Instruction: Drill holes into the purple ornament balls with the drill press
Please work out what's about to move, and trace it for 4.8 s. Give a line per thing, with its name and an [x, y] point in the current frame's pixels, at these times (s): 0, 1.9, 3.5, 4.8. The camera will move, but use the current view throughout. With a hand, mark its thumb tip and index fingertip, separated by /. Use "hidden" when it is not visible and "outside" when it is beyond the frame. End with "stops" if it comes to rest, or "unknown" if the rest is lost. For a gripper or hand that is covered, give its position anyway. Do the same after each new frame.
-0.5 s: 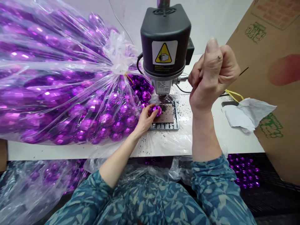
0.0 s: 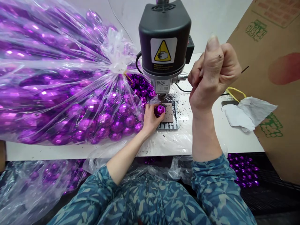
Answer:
purple faceted ornament ball: hidden hidden [151, 91] [160, 111]
drill press feed lever: [187, 77] [185, 88] [188, 75] [188, 75]
left hand: [163, 113]/[159, 105] [167, 113]/[160, 105] [152, 96]/[153, 89] [163, 115]/[158, 106]
right hand: [225, 37]/[207, 74] [191, 92]/[196, 107] [219, 11]/[208, 66] [235, 12]/[210, 65]

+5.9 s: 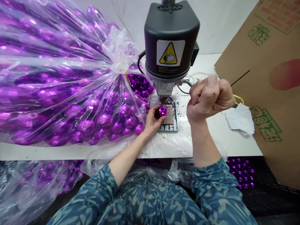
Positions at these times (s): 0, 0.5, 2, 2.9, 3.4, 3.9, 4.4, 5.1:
purple faceted ornament ball: hidden hidden hidden [156, 113] [159, 112] [162, 111] stops
drill press feed lever: [189, 84] [189, 88] [193, 81] [194, 81] [195, 80] [194, 81] [191, 82] [189, 89]
left hand: [167, 116]/[161, 107] [166, 116]/[161, 107] [145, 111]/[150, 105] [159, 118]/[158, 107] [162, 116]/[160, 106] [166, 115]/[162, 105] [166, 116]/[161, 106] [167, 116]/[160, 107]
right hand: [212, 76]/[205, 101] [199, 94]/[199, 109] [226, 37]/[212, 76] [228, 39]/[212, 79] [230, 40]/[213, 80] [230, 41]/[213, 81] [223, 54]/[211, 89] [198, 95]/[200, 112]

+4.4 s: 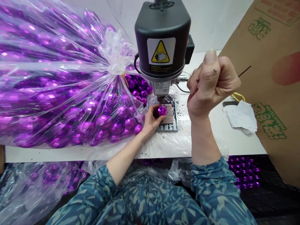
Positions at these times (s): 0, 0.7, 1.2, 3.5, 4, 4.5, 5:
purple faceted ornament ball: [162, 111] [162, 111] [161, 118] hidden hidden hidden hidden
large clear plastic bag of purple ornaments: [69, 78] [69, 78] [69, 78] [34, 99] [45, 91] [13, 80] [8, 77]
drill press feed lever: [186, 80] [185, 87] [185, 75] hidden [181, 67] [183, 70] [185, 76]
left hand: [166, 115]/[160, 106] [166, 115]/[159, 107] [166, 125]/[162, 117] [64, 135]/[12, 137] [49, 118]/[9, 119] [45, 132]/outside [165, 143]/[165, 132]
right hand: [214, 50]/[207, 86] [194, 93]/[197, 110] outside/[216, 58] unknown

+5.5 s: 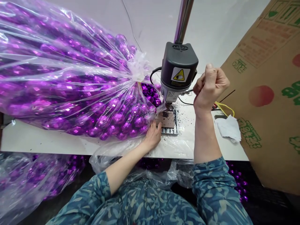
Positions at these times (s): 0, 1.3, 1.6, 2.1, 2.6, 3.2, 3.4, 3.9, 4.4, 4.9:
purple faceted ornament ball: hidden hidden hidden [155, 103] [163, 121] [160, 118] [159, 115] [162, 115] [165, 116] [165, 116]
large clear plastic bag of purple ornaments: [80, 76] [85, 77] [93, 81] stops
left hand: [158, 130]/[160, 124] [150, 112]/[149, 108] [156, 109]/[156, 104] [159, 106]/[156, 97] [159, 117]/[160, 115] [159, 117]/[157, 115] [158, 112]/[156, 111] [164, 117]/[160, 111] [167, 121]/[163, 112] [168, 121]/[163, 113]
right hand: [214, 61]/[205, 84] [211, 63]/[206, 85] [212, 62]/[205, 84] [214, 60]/[207, 85] [212, 63]/[206, 86] [213, 66]/[206, 88] [214, 66]/[205, 87] [215, 70]/[207, 88] [216, 69]/[207, 87] [207, 86]/[202, 104]

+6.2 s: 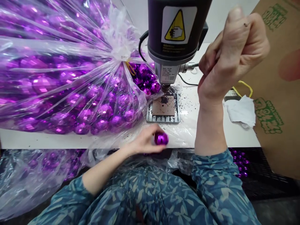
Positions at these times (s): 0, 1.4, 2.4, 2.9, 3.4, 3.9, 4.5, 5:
purple faceted ornament ball: hidden [158, 88] [159, 99] [160, 99] [162, 100] [164, 101] stops
drill press feed lever: [196, 65] [198, 62] [199, 63] [202, 61] [202, 60] [201, 60] [201, 59] [197, 65]
left hand: [165, 145]/[164, 135] [160, 92]/[160, 89] [158, 100]/[155, 94] [161, 103]/[156, 96] [164, 106]/[160, 95] [167, 106]/[162, 96] [168, 108]/[161, 99] [168, 108]/[161, 99]
right hand: outside/[225, 55] outside/[223, 59] [246, 10]/[221, 60] unknown

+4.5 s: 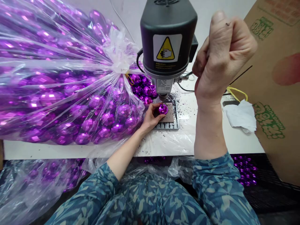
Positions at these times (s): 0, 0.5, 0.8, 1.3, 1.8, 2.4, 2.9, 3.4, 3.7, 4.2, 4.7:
purple faceted ornament ball: [163, 109] [163, 109] [163, 109] [163, 109] [158, 137] hidden hidden hidden hidden hidden hidden
purple faceted ornament ball: hidden hidden hidden hidden hidden hidden [155, 107] [157, 108] [160, 107] [163, 110] [163, 110]
drill press feed lever: [191, 74] [188, 79] [188, 81] [188, 84] [189, 77] [188, 76] [191, 77] [192, 77] [193, 77] [192, 77] [189, 79]
left hand: [166, 115]/[160, 107] [166, 115]/[160, 107] [166, 115]/[160, 107] [166, 115]/[159, 107] [163, 142]/[160, 133] [151, 101]/[151, 98] [157, 108]/[154, 98] [158, 109]/[153, 103] [162, 111]/[156, 101] [167, 115]/[161, 105] [167, 114]/[160, 105]

